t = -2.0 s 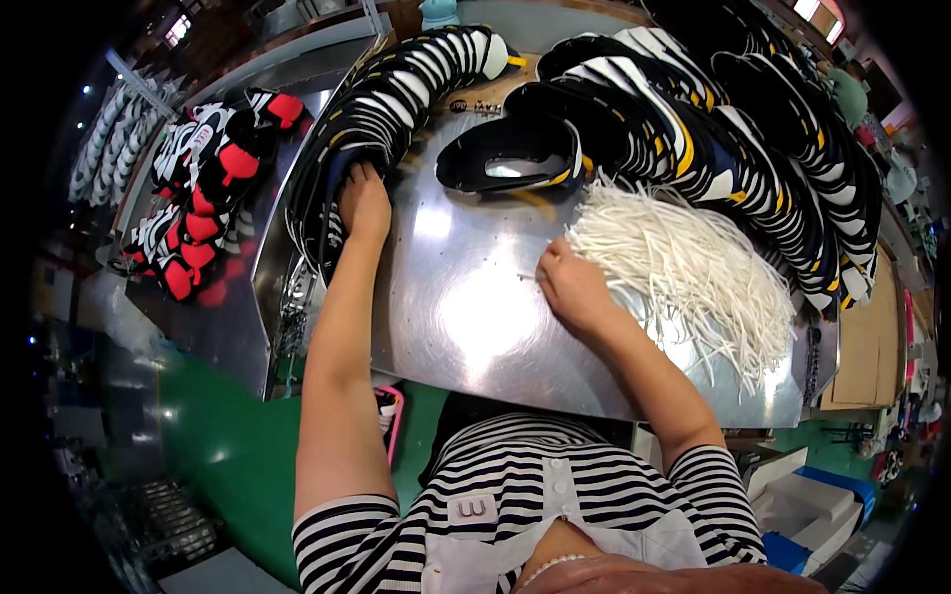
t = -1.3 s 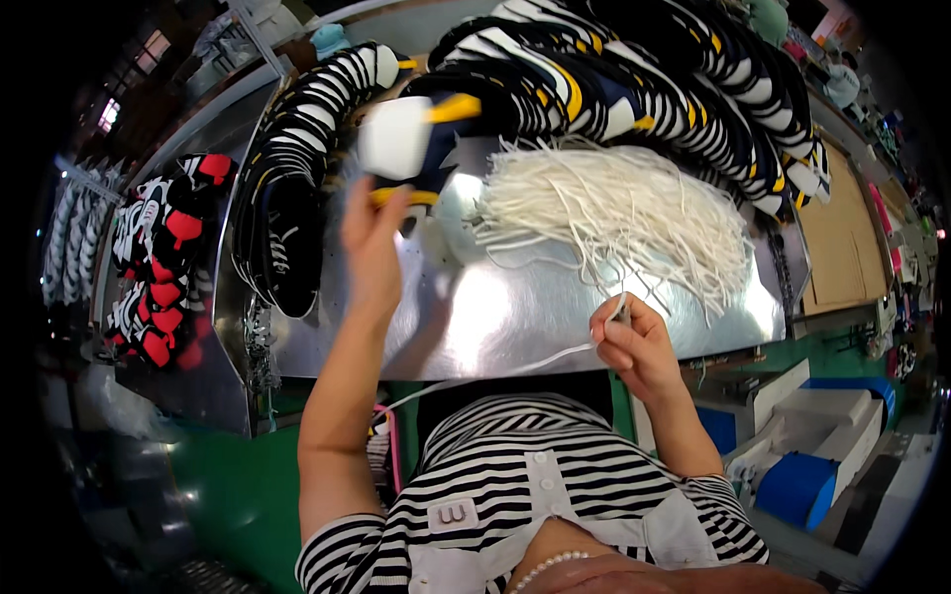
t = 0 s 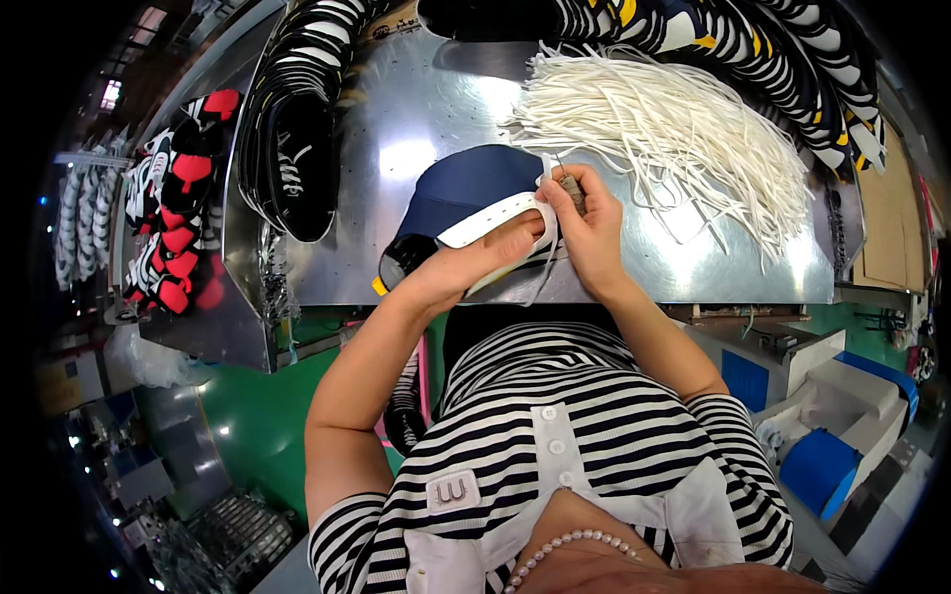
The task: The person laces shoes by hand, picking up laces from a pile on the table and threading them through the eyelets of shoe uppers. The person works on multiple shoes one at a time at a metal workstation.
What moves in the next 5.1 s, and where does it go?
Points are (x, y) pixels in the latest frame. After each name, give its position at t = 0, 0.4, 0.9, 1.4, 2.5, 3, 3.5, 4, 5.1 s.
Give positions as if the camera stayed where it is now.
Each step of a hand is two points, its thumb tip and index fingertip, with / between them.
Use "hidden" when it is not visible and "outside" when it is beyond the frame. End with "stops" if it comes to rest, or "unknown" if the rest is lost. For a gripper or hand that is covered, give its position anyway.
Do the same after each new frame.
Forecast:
navy and white shoe upper: (473, 208) (482, 194) (489, 212) (475, 229) (495, 208) (455, 138) (481, 227) (490, 230) (482, 236)
white shoelace: (551, 238) (534, 245) (531, 260) (531, 266) (527, 253) (526, 226) (557, 285) (541, 251) (559, 263)
lacing hook tool with wrapped handle: (571, 189) (562, 220) (551, 239) (550, 242) (616, 186) (576, 323) (597, 243) (562, 206) (660, 240)
left hand: (519, 220)/(534, 215) (505, 204)/(525, 198) (513, 226)/(521, 220) (510, 239)/(510, 226) (498, 262)/(497, 238) (457, 202)/(449, 180) (496, 267)/(491, 247) (527, 246)/(513, 240) (498, 285)/(516, 270)
right hand: (545, 187)/(545, 180) (528, 217)/(545, 200) (540, 244)/(546, 235) (547, 250)/(547, 239) (588, 188)/(593, 184) (558, 334)/(569, 331) (563, 257)/(559, 240) (540, 205)/(549, 186) (616, 238)/(628, 216)

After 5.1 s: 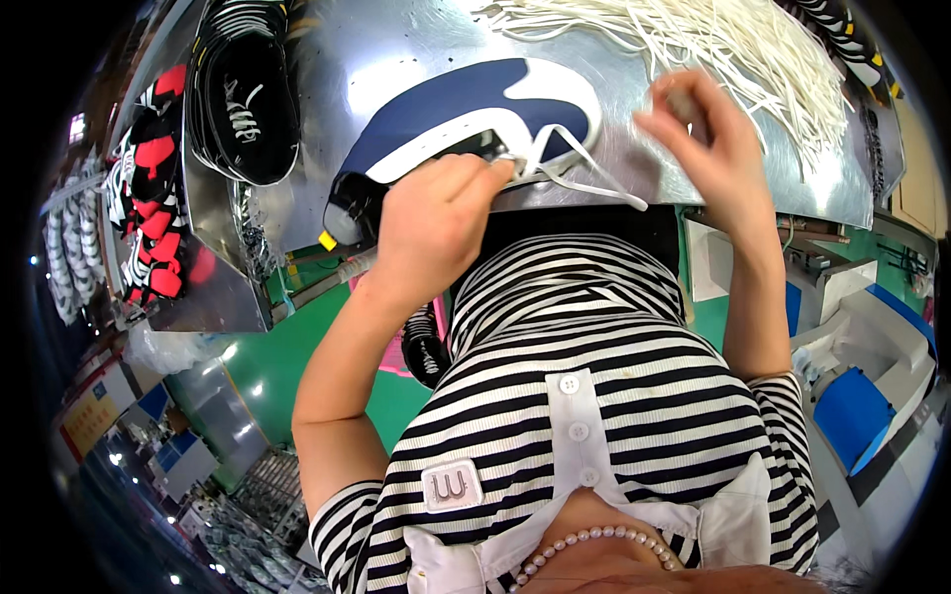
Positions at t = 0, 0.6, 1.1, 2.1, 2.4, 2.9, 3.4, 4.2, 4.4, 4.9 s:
navy and white shoe upper: (464, 134) (471, 120) (478, 130) (473, 115) (479, 111) (486, 106) (487, 106) (470, 113) (466, 119) (497, 105)
white shoelace: (565, 156) (521, 174) (516, 171) (454, 115) (505, 99) (514, 90) (509, 89) (342, 151) (336, 161) (553, 115)
lacing hook tool with wrapped handle: (691, 126) (616, 101) (620, 109) (623, 87) (583, 98) (611, 71) (592, 79) (568, 41) (558, 42) (615, 92)
left hand: (490, 189)/(509, 168) (480, 149)/(479, 152) (463, 138)/(458, 137) (390, 135)/(387, 131) (466, 99)/(456, 102) (467, 96)/(460, 100) (465, 96)/(461, 94) (162, 277)/(157, 284) (155, 286)/(152, 292) (533, 84)/(520, 80)
right hand: (635, 122)/(647, 98) (560, 119)/(585, 85) (561, 121)/(586, 90) (587, 87)/(615, 83) (543, 104)/(558, 73) (561, 82)/(561, 67) (558, 88)/(566, 62) (546, 43)/(558, 45) (537, 47)/(548, 48) (574, 90)/(565, 88)

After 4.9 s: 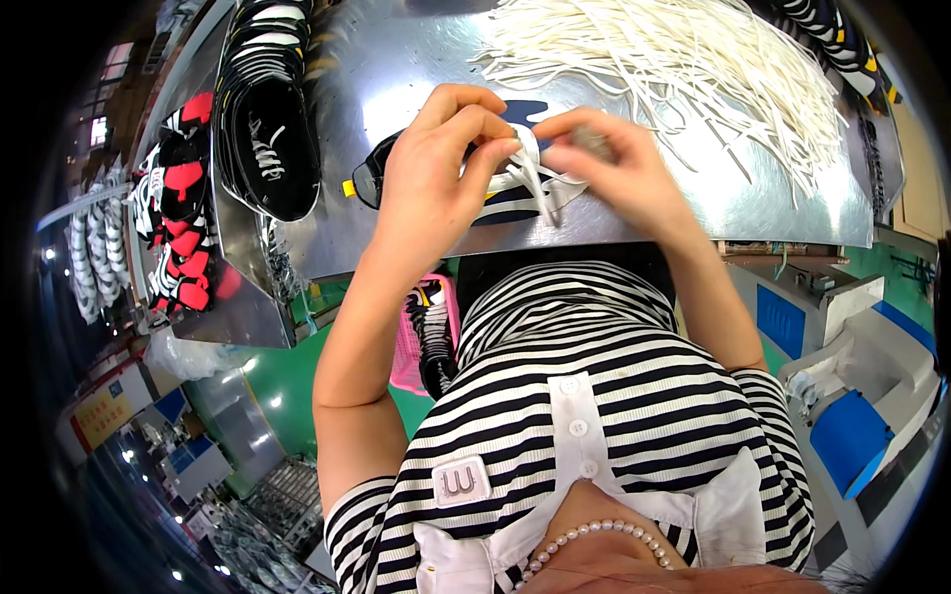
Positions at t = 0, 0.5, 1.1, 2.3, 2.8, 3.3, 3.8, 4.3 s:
navy and white shoe upper: (483, 163) (466, 170) (465, 165) (482, 173) (498, 186) (489, 172) stops
white shoelace: (532, 171) (528, 176) (538, 206) (554, 206) (414, 165) (528, 184) stops
lacing hook tool with wrapped handle: (590, 143) (544, 129) (533, 153) (534, 133) (553, 110) (556, 159) (558, 216) hidden
left hand: (513, 144)/(502, 140) (481, 124)/(505, 164) (502, 165)/(500, 164) (524, 186)/(518, 165) (275, 235)/(283, 193) (506, 214)/(494, 204) (510, 213)/(489, 196) (514, 223)/(502, 215)
right hand: (551, 146)/(546, 142) (517, 136)/(525, 113) (514, 166)/(522, 134) (527, 140)/(528, 124) (537, 115)/(546, 103) (556, 173)/(557, 150) (548, 225)/(554, 213) (534, 220)/(545, 201)

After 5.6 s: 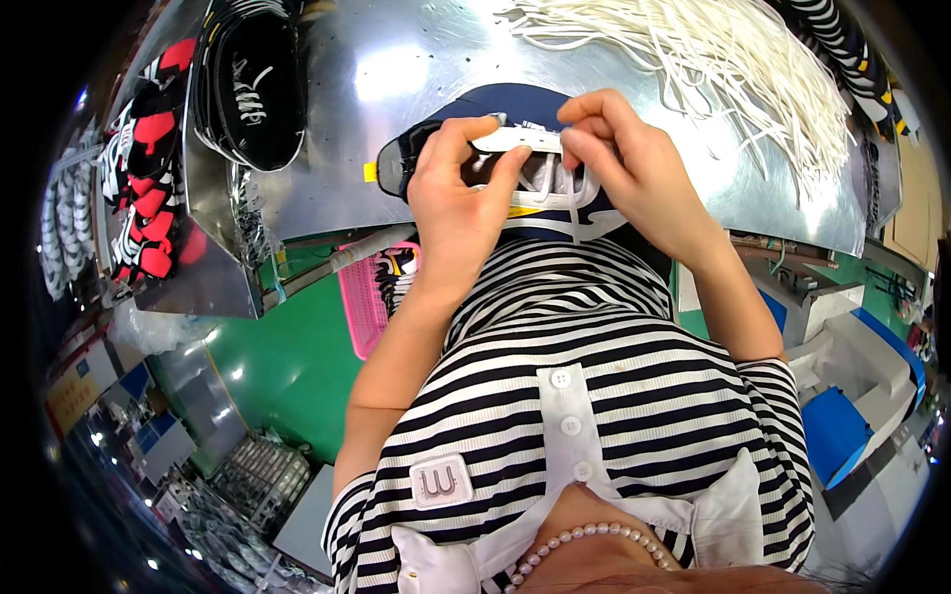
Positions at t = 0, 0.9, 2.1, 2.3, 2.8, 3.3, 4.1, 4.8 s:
navy and white shoe upper: (513, 156) (509, 145) (523, 85) (526, 88) (513, 112) (520, 120) (522, 114) (516, 127)
white shoelace: (550, 178) (521, 172) (547, 98) (567, 109) (572, 107) (586, 123) (570, 111) (573, 169)
lacing hook tool with wrapped handle: (572, 131) hidden (638, 184) (610, 147) (615, 109) (632, 149) (609, 173) (667, 169)
left hand: (515, 152)/(491, 129) (483, 152)/(476, 125) (542, 134)/(526, 111) (565, 158)/(553, 133) (537, 150)/(528, 122) (549, 154)/(526, 131) (548, 151)/(528, 134) (538, 179)/(538, 169)
right hand: (566, 142)/(565, 126) (534, 158)/(548, 137) (604, 182)/(610, 175) (574, 153)/(574, 159) (584, 110)/(584, 97) (598, 145)/(603, 123) (595, 174)/(601, 169) (637, 170)/(646, 147)

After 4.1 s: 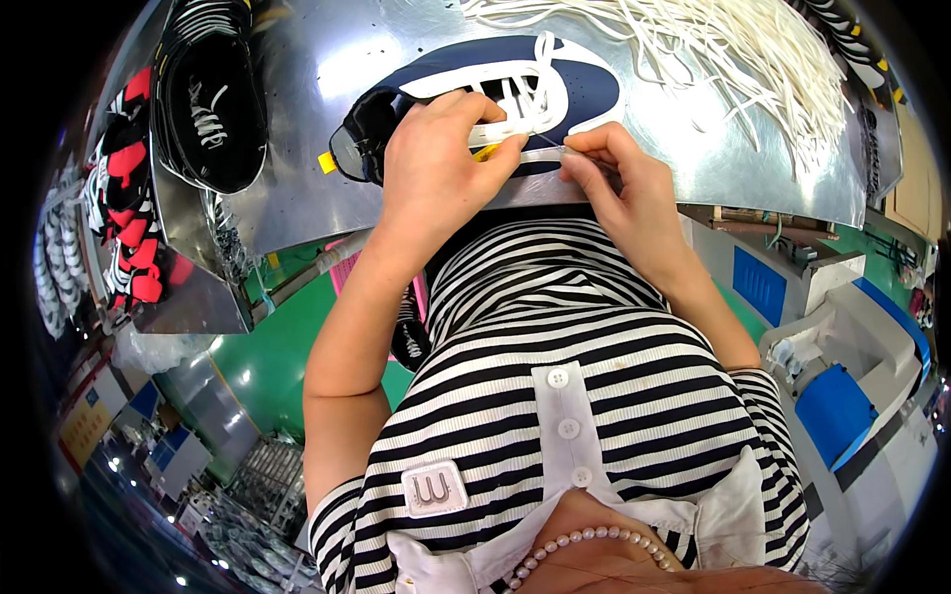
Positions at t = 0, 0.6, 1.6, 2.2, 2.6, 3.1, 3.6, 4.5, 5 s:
navy and white shoe upper: (483, 101) (475, 116) (492, 115) (467, 130) (462, 129) (465, 129) (468, 128) (481, 125) (484, 112)
white shoelace: (535, 92) (542, 155) hidden (521, 125) (518, 135) (518, 134) (508, 140) (489, 133) (507, 118)
lacing hook tool with wrapped handle: (582, 156) (646, 148) hidden (529, 69) (553, 100) (552, 108) (547, 115) (537, 128) (595, 176)
left hand: (515, 138)/(491, 121) (505, 169)/(503, 159) (506, 174)/(506, 159) (497, 108)/(451, 84) (493, 117)/(455, 87) (487, 122)/(447, 90) (472, 128)/(446, 97) (469, 97)/(462, 74) (476, 160)/(446, 105)
right hand: (567, 158)/(574, 152) (613, 151)/(622, 125) unknown

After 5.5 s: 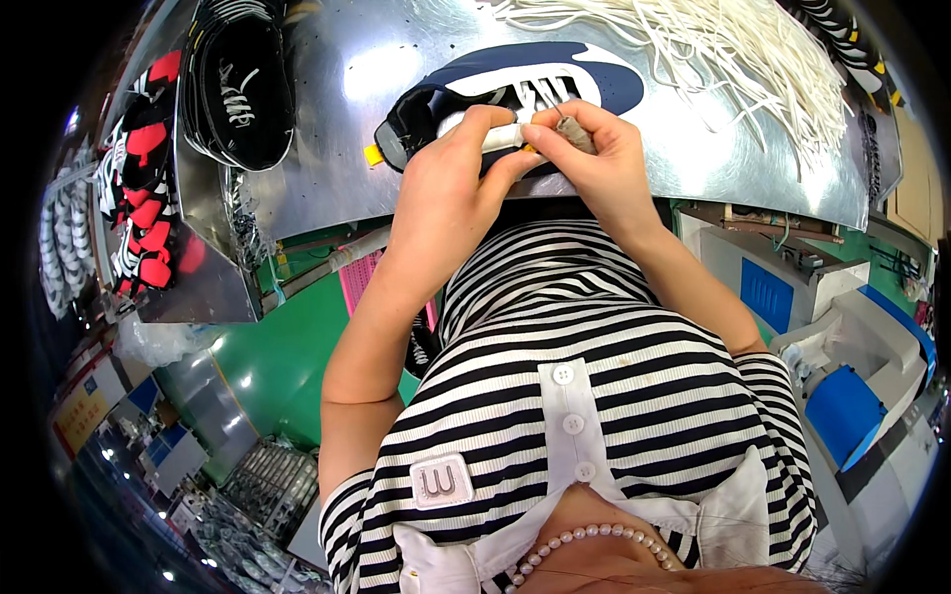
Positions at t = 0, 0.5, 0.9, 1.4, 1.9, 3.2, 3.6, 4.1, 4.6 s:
navy and white shoe upper: (505, 107) (522, 106) (522, 92) (519, 112) (535, 83) (254, 89) (252, 102) stops
white shoelace: (541, 101) (551, 105) (548, 91) (559, 106) (576, 126) (254, 100) (251, 114) stops
lacing hook tool with wrapped handle: (574, 134) (574, 160) (593, 116) (614, 66) (610, 93) hidden hidden hidden (726, 102)
navy and white shoe upper: hidden hidden hidden hidden hidden hidden (892, 110) hidden (517, 65)
left hand: (523, 151)/(505, 121) (530, 145)/(504, 120) (539, 163)/(539, 136) (521, 184)/(503, 174) (492, 151)/(492, 117) (317, 95)/(295, 72) (483, 28)/(492, 3) (582, 54)/(596, 23) (443, 155)/(400, 56)
right hand: (532, 134)/(533, 138) (564, 166)/(575, 163) (541, 144)/(555, 145) (598, 63)/(601, 56) (582, 96)/(588, 90) unknown

